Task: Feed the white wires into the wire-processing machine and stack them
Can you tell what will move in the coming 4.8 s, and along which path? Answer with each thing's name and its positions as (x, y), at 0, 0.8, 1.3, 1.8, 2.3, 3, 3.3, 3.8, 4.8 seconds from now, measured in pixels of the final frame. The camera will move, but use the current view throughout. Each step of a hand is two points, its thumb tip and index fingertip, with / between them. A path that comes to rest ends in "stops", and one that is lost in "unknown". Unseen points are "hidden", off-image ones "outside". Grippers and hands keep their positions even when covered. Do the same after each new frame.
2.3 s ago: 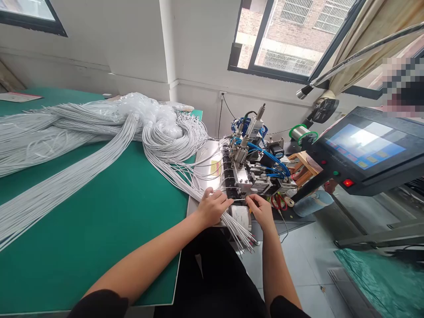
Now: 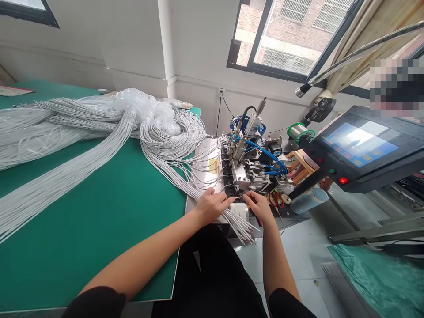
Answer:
white wire: hidden hidden hidden (242, 222) (246, 211) (240, 199) (236, 196) (235, 196) (231, 195)
right hand: (244, 196)/(246, 202) (243, 195)/(245, 201) (255, 213)/(254, 221) (257, 230)/(259, 235) (261, 210)/(261, 217) (252, 195)/(251, 198) (244, 196)/(245, 201) (243, 195)/(245, 200) (255, 218)/(256, 225)

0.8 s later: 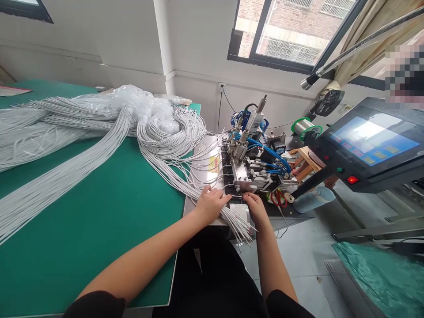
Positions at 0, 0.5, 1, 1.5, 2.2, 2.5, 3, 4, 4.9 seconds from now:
white wire: hidden hidden (243, 224) (246, 213) (240, 201) (237, 197) (235, 196) (231, 195) hidden
white wire: hidden hidden hidden hidden hidden hidden hidden (243, 216) (240, 199)
left hand: (219, 200)/(229, 197) (216, 203)/(227, 198) (216, 203)/(227, 197) (228, 209)/(235, 207) (221, 208)/(232, 202) (218, 206)/(229, 197) (217, 207)/(228, 197) (218, 205)/(227, 198) (225, 203)/(234, 200)
right hand: (243, 195)/(246, 201) (257, 214)/(255, 222) (258, 233)/(260, 237) (262, 212)/(263, 218) (253, 196)/(252, 198) (245, 197)/(246, 201) (244, 195)/(246, 201) (257, 221)/(257, 227) (249, 195)/(249, 198)

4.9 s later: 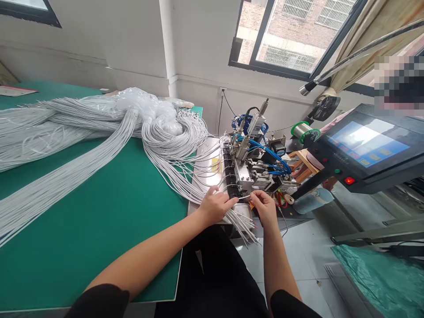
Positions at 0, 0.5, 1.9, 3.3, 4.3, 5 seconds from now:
white wire: (242, 198) (238, 195) (235, 194) hidden hidden hidden
white wire: hidden hidden (240, 205) (239, 195) (235, 196) hidden
right hand: (251, 194)/(251, 198) (246, 196)/(248, 201) (251, 201)/(251, 205) (246, 195)/(248, 200) (252, 204)/(251, 210) (244, 204)/(244, 209)

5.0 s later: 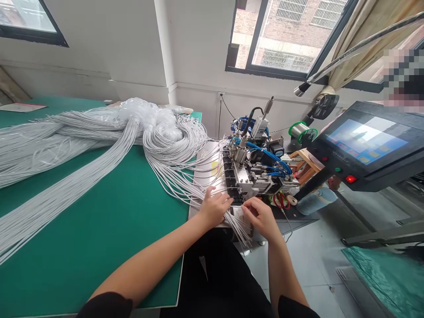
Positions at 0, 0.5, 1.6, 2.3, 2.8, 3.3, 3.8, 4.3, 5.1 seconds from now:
white wire: hidden hidden hidden (242, 218) (245, 207) (243, 205) (242, 199) (239, 199) (237, 199)
left hand: (223, 205)/(233, 200) (224, 201)/(231, 204) (221, 206)/(232, 200) (220, 204)/(235, 199) (232, 208)/(235, 205) (229, 206)/(229, 209) (223, 204)/(236, 201) (224, 205)/(234, 199) (224, 204)/(232, 200)
right hand: (244, 207)/(244, 212) (249, 196)/(248, 201) (246, 198)/(249, 204) (255, 224)/(253, 228) (257, 207)/(254, 210) (256, 204)/(256, 207) (250, 197)/(250, 202) (247, 198)/(249, 204) (258, 204)/(256, 210)

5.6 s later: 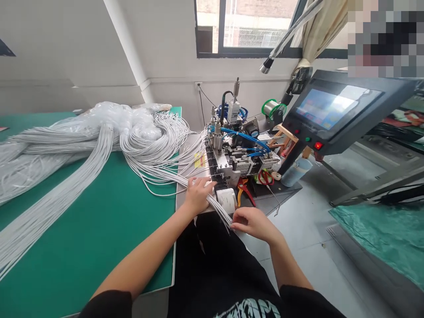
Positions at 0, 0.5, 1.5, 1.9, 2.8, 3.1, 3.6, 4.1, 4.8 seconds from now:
white wire: (223, 214) (230, 192) (223, 184) (222, 184) hidden hidden hidden hidden hidden
white wire: hidden hidden hidden hidden (224, 208) (228, 198) (226, 187) (223, 183) (223, 184)
left hand: (209, 190)/(216, 183) (214, 196)/(223, 191) (208, 191)/(216, 185) (206, 192)/(216, 185) (207, 188)/(215, 181) (211, 191)/(220, 190) (210, 190)/(220, 187) (206, 188)/(217, 185) (206, 191)/(217, 185)
right hand: (232, 226)/(236, 226) (240, 194)/(240, 196) (230, 181)/(232, 186) (229, 181)/(232, 186) (234, 214)/(235, 218) (238, 197)/(238, 200) (232, 181)/(233, 185) stops

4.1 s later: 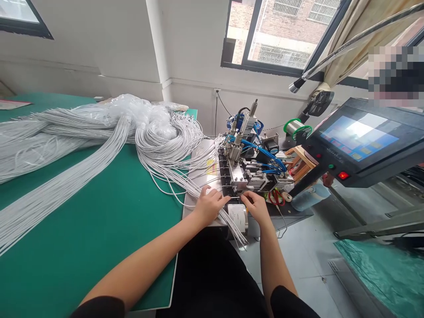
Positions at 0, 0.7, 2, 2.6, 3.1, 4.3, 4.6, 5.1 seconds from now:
white wire: hidden hidden (242, 215) (239, 205) (236, 197) (233, 198) hidden hidden
left hand: (217, 200)/(229, 198) (216, 203)/(228, 198) (223, 206)/(234, 203) (228, 208)/(226, 209) (215, 205)/(228, 198) (216, 206)/(227, 198) (221, 201)/(229, 192) (222, 200)/(230, 196)
right hand: (243, 196)/(243, 201) (241, 197)/(244, 202) (254, 223)/(256, 227) (253, 202)/(249, 201) (244, 198)/(243, 201) (242, 197)/(244, 204) (251, 206)/(250, 214) (247, 236)/(248, 242)

